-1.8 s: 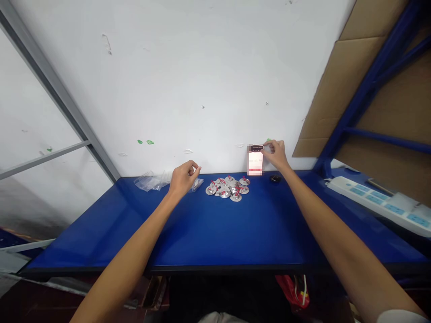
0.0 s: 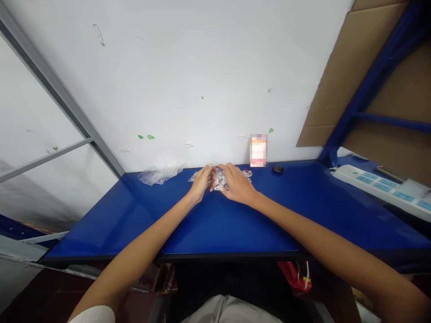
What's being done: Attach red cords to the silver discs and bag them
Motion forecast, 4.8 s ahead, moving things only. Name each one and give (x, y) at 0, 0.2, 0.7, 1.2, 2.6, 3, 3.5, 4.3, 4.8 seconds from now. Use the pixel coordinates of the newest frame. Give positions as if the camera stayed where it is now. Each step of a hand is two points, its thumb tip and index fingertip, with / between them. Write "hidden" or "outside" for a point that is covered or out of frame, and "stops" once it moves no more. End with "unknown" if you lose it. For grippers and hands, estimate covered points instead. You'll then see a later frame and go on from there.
silver disc with red cord: hidden hidden hidden hidden hidden (212, 181) (210, 179) (216, 176) (225, 177)
left hand: (214, 165)/(217, 172) (219, 171)/(221, 174) (220, 176)/(222, 170) (221, 174)/(218, 175) (219, 181)/(225, 180) (214, 185)/(216, 181) (214, 179)/(213, 179) (216, 172)/(212, 172) (220, 176)/(218, 172)
right hand: (222, 186)/(216, 166) (226, 185)/(222, 167) (228, 186)/(221, 168) (223, 185)/(222, 171) (227, 187)/(231, 181) (227, 187)/(229, 181) (228, 187)/(229, 181) (227, 185)/(227, 175) (226, 184)/(227, 175)

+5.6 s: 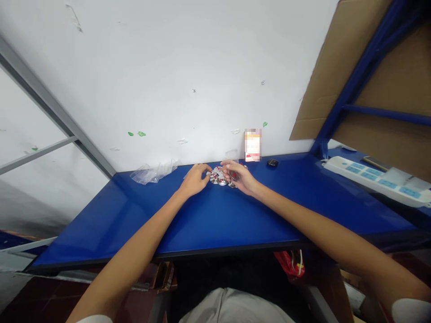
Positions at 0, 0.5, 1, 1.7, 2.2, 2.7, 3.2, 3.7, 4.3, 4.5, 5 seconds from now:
small clear plastic bag: (230, 168) (231, 170) (230, 172) (227, 183) (226, 181) (220, 172) (219, 173) (220, 172) (215, 182) (215, 190) (217, 185)
silver disc with red cord: (228, 175) (233, 177) (232, 179) (232, 187) hidden hidden hidden hidden hidden hidden hidden
silver disc with red cord: hidden (208, 173) (206, 159) (218, 177) (217, 171) hidden hidden hidden hidden hidden hidden
left hand: (210, 174)/(213, 172) (209, 175)/(213, 174) (205, 159)/(202, 162) (218, 176)/(220, 174) (216, 166)/(222, 168) (222, 170)/(220, 169) (216, 168)/(212, 162) (217, 167)/(218, 169) (210, 182)/(212, 185) (211, 192)/(210, 196) (212, 188)/(210, 186)
right hand: (226, 167)/(223, 165) (225, 167)/(223, 167) (226, 170)/(219, 171) (220, 180)/(217, 185) (220, 182)/(214, 183) (221, 170)/(222, 165) (222, 167)/(223, 168) (225, 168)/(226, 156) (217, 184)/(214, 182) (219, 189)/(216, 185) (222, 190)/(216, 184)

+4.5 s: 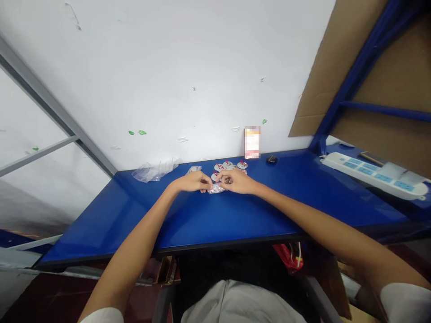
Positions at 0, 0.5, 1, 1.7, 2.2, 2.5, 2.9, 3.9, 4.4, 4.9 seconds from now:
small clear plastic bag: (216, 187) (218, 181) (213, 176) (194, 162) (203, 162) (205, 161) (201, 162) stops
small clear plastic bag: hidden hidden hidden hidden hidden hidden hidden (164, 164) (223, 170) (226, 168)
left hand: (212, 189)/(211, 192) (213, 185)/(210, 183) (219, 182)/(219, 173) (198, 159)/(193, 159) (201, 159)/(196, 156) (203, 161)/(201, 164) (214, 173)/(217, 170) (167, 153)/(164, 157) (224, 167)/(216, 167) (222, 166)/(222, 166)
right hand: (220, 185)/(217, 182) (223, 186)/(217, 181) (221, 177)/(219, 178) (228, 166)/(223, 159) (230, 167)/(225, 166) (229, 170)/(224, 169) (224, 176)/(222, 177) (222, 172)/(219, 161) (220, 179)/(219, 152) (223, 177)/(221, 158)

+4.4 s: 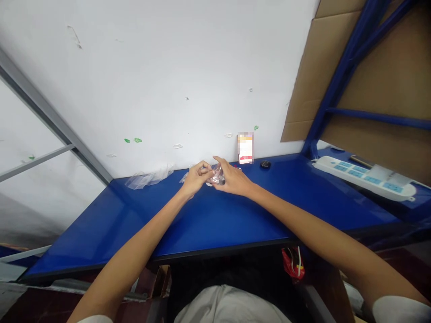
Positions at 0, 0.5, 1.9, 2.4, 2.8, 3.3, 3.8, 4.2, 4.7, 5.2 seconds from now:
left hand: (217, 172)/(210, 172) (215, 172)/(216, 172) (209, 173)/(214, 173) (209, 172)/(213, 173) (211, 174)/(215, 177) (210, 173)/(212, 176) (208, 171)/(211, 171) (215, 177)/(220, 175) (214, 185)/(223, 184) (205, 177)/(208, 176)
right hand: (214, 185)/(212, 158) (217, 182)/(215, 163) (248, 134)/(253, 135) (250, 138)/(253, 136) (248, 139)/(253, 136) (249, 143)/(253, 136) (241, 143)/(245, 139) (218, 184)/(212, 167) (222, 186)/(218, 175) (223, 180)/(221, 167)

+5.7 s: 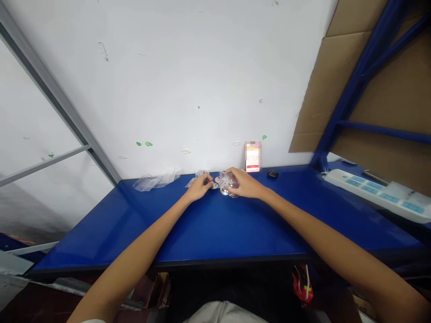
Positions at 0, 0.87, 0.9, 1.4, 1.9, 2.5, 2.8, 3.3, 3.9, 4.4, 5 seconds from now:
small clear plastic bag: (226, 179) (224, 183) (224, 183) (226, 181) (226, 180) (232, 174) (236, 174) (237, 173) (237, 175) (235, 188) (240, 197)
silver disc with red cord: (213, 183) (220, 178) (220, 179) (224, 180) (230, 181) (234, 181) (235, 181) (239, 178) (239, 180) (236, 195) hidden
silver disc with red cord: hidden hidden hidden hidden hidden hidden hidden (223, 184) (215, 176) (223, 174) (230, 191)
left hand: (215, 183)/(212, 183) (221, 175)/(216, 179) (221, 175)/(217, 180) (222, 179)/(220, 184) (220, 175)/(220, 177) (226, 191)/(226, 191) (231, 197)/(231, 192) (223, 183)/(223, 183) (215, 173)/(214, 175) (221, 173)/(217, 172) (229, 187)/(234, 189)
right hand: (228, 189)/(225, 176) (222, 193)/(220, 176) (222, 193)/(220, 176) (223, 193)/(221, 175) (226, 188)/(225, 174) (229, 177)/(224, 172) (235, 170)/(226, 167) (237, 168)/(228, 167) (235, 170)/(228, 169) (227, 188)/(218, 190) (227, 199)/(226, 198)

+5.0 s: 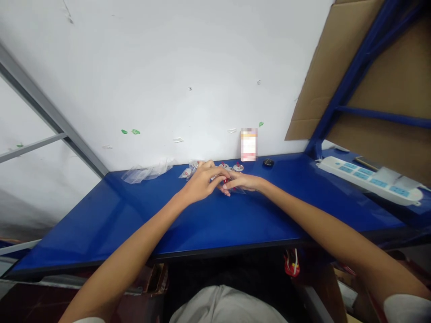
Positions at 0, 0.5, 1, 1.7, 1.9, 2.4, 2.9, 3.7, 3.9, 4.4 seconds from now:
small clear plastic bag: (236, 186) (235, 187) (226, 177) (218, 172) (218, 175) (217, 171) (218, 182) (219, 188) (220, 189) (221, 185)
left hand: (224, 176)/(229, 179) (225, 182)/(231, 183) (221, 171)/(222, 166) (211, 167)/(213, 166) (215, 175)/(215, 176) (217, 170)/(217, 171) (215, 185)/(211, 190) (215, 191)/(210, 194) (216, 193)/(212, 191) (218, 189)/(218, 180)
right hand: (222, 188)/(221, 187) (223, 186)/(223, 190) (225, 166)/(219, 167) (220, 167)/(219, 167) (220, 175)/(219, 174) (219, 169)/(221, 169) (219, 182)/(223, 184) (223, 187)/(227, 189) (221, 190)/(218, 184) (223, 191)/(222, 191)

